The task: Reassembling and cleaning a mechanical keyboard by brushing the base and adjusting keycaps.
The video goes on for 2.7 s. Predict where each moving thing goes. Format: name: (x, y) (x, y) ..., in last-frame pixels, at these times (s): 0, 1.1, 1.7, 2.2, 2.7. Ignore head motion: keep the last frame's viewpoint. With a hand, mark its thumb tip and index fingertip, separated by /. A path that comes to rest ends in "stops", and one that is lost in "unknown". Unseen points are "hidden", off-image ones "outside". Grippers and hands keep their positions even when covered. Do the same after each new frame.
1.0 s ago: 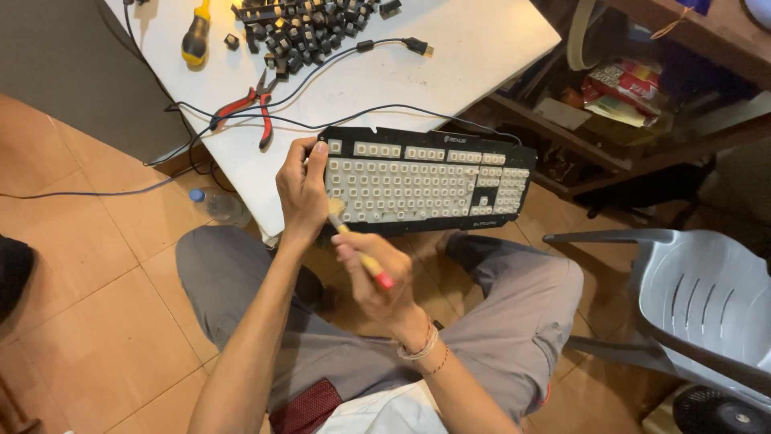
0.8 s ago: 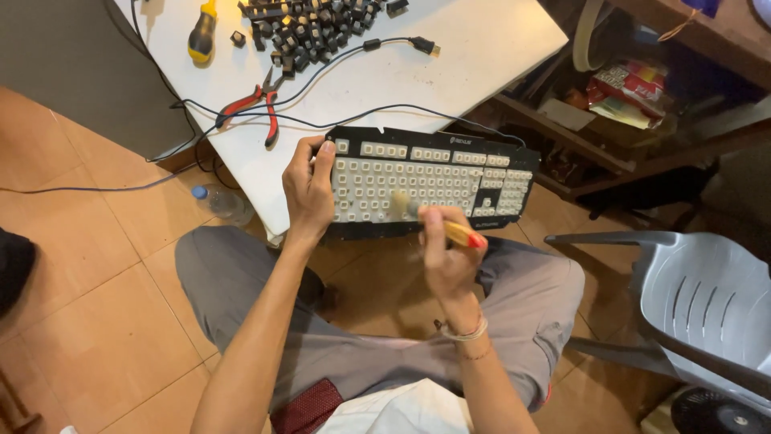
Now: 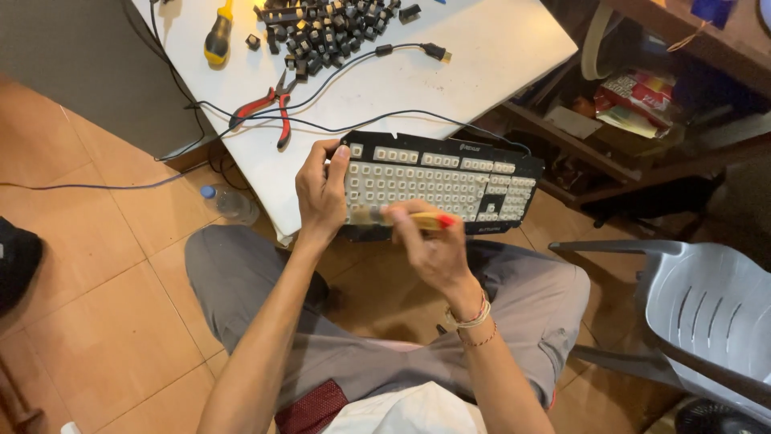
wooden paintbrush with red tip: (405, 218) (421, 199) (441, 181) (402, 185) (413, 188)
right hand: (387, 210)/(380, 218) (413, 200)/(403, 197) (428, 187)/(415, 181) (396, 185)/(385, 177) (410, 186)/(402, 178)

